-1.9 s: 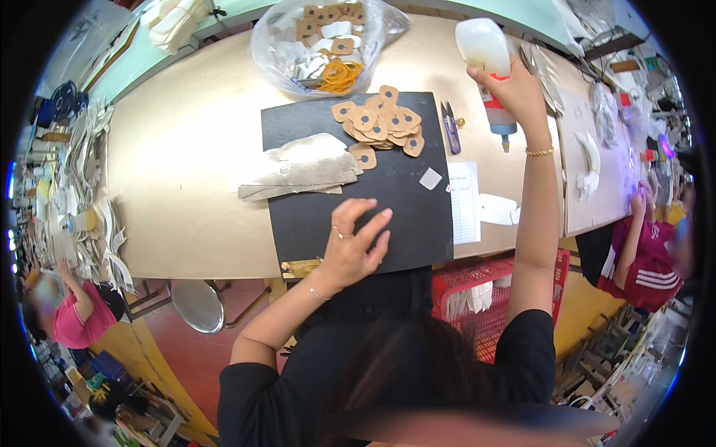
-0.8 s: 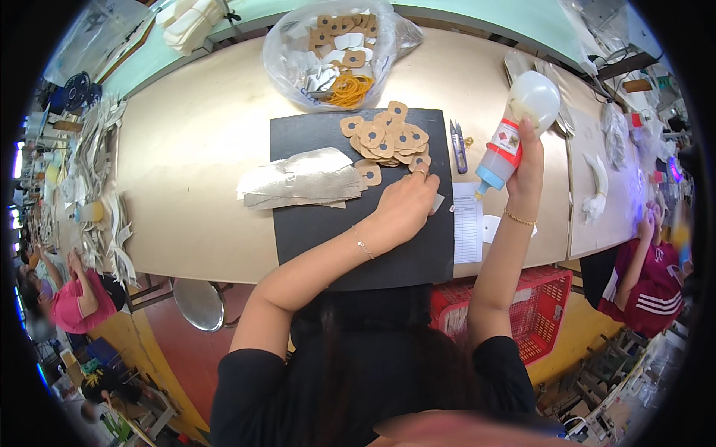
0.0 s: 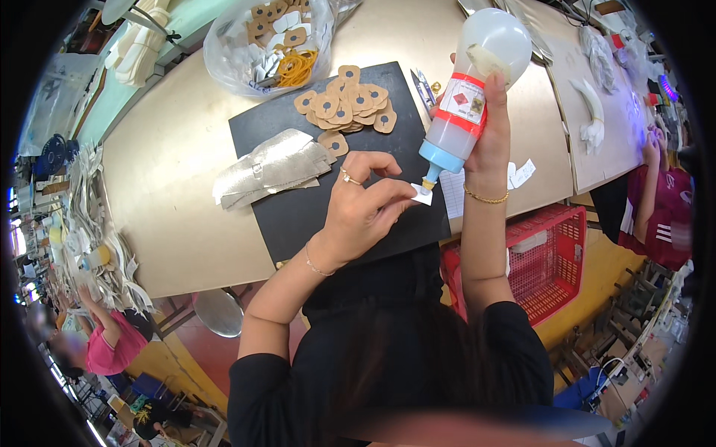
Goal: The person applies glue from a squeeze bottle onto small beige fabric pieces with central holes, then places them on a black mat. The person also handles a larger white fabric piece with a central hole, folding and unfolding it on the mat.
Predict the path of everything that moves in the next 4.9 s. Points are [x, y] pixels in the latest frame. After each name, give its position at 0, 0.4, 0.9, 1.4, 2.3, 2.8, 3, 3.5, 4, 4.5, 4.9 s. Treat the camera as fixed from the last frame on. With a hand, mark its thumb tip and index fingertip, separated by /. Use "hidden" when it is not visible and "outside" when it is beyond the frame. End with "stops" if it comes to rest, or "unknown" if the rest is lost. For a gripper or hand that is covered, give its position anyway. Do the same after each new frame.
glue squeeze bottle with red label and blue cap: [468, 95] [459, 95] [462, 40] outside [405, 20] stops
purple thread snips: [424, 92] [424, 92] [424, 92] [424, 92] [424, 92] [424, 92] [424, 92] [424, 92] [424, 92] [425, 84] [444, 74]
brown patch with keyhole: [385, 121] [385, 121] [385, 121] [385, 121] [387, 116] [387, 152] [370, 180] [361, 185] stops
silvery fabric strip with central hole: [265, 164] [265, 164] [265, 164] [265, 164] [276, 154] [275, 177] [323, 234] [364, 223] [368, 235] [355, 235] [357, 244]
left hand: [409, 201]/[408, 191] [413, 204]/[408, 191] [407, 193]/[385, 149] [351, 192]/[341, 168] [265, 171]/[241, 156] [283, 197]/[276, 192] [310, 246]/[304, 238] [354, 224]/[352, 212] [362, 239]/[359, 229] [344, 233]/[341, 219] [345, 248]/[343, 223]
right hand: [500, 74]/[457, 59] [502, 74]/[448, 60] [486, 11]/[464, 15] outside [393, 121]/[404, 104] [396, 151]/[405, 148] [377, 176]/[381, 165] [382, 214]/[384, 207] [412, 150]/[416, 144] [428, 90]/[434, 78] [450, 81]/[454, 69]

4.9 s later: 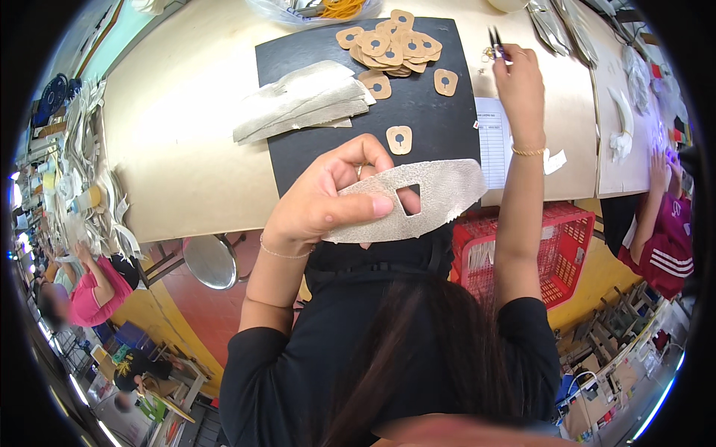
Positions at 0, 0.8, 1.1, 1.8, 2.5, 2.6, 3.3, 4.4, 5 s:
purple thread snips: [498, 48] hidden hidden hidden hidden hidden hidden [482, 151] [554, 138]
brown patch with keyhole: [399, 140] [399, 140] [399, 140] [399, 140] [399, 140] [399, 140] [399, 140] [408, 138] [536, 109]
silvery fabric strip with central hole: [407, 200] [406, 198] [403, 143] [400, 134] [400, 133] [401, 133] [400, 130] [402, 139] [533, 112]
left hand: [389, 203]/[386, 174] [390, 206]/[383, 187] [388, 152]/[380, 133] [382, 152]/[376, 133] [382, 151]/[375, 133] [382, 151]/[375, 133] [383, 152]/[375, 132] [289, 111]/[290, 85] [275, 105]/[263, 94]
right hand: [502, 57]/[506, 47] [438, 209]/[439, 194] [428, 151]/[435, 143] [426, 145]/[430, 128] [426, 146]/[431, 129] [426, 145]/[432, 128] [423, 145]/[428, 127] [458, 147]/[463, 132] [540, 122]/[549, 116]

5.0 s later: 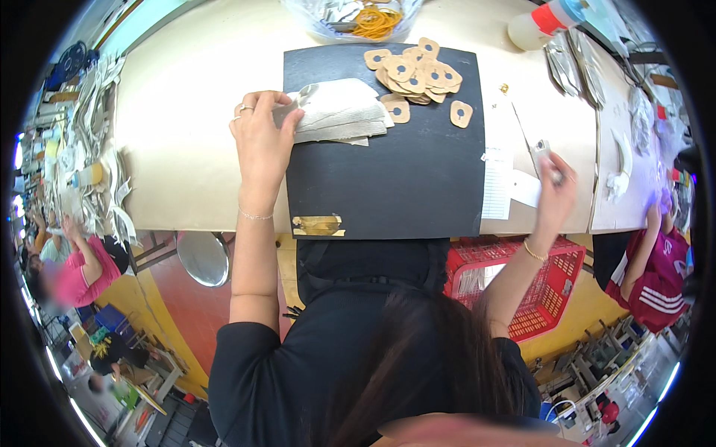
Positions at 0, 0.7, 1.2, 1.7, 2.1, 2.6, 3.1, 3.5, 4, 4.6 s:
purple thread snips: [555, 175] [535, 175] [508, 176] [452, 269] [462, 205] [442, 213] [437, 210] [459, 205] stops
silvery fabric strip with central hole: [324, 101] [387, 189] [408, 184] [392, 177] [398, 197] [397, 203] [399, 200] [399, 195] [399, 195] [405, 191]
left hand: [297, 113]/[286, 100] [368, 192]/[373, 159] [379, 187]/[380, 167] [404, 199]/[404, 172] [406, 211]/[413, 198] [406, 227]/[414, 213] [407, 220]/[417, 210] [405, 211]/[410, 199] [405, 207]/[412, 198] [407, 203]/[420, 194]
right hand: [543, 159]/[553, 154] [426, 159]/[423, 140] [469, 174]/[470, 154] [403, 254]/[408, 225] [435, 219]/[451, 177] [424, 227]/[431, 198] [426, 221]/[432, 198] [433, 208]/[442, 190] [433, 200]/[444, 187] [425, 207]/[438, 185]

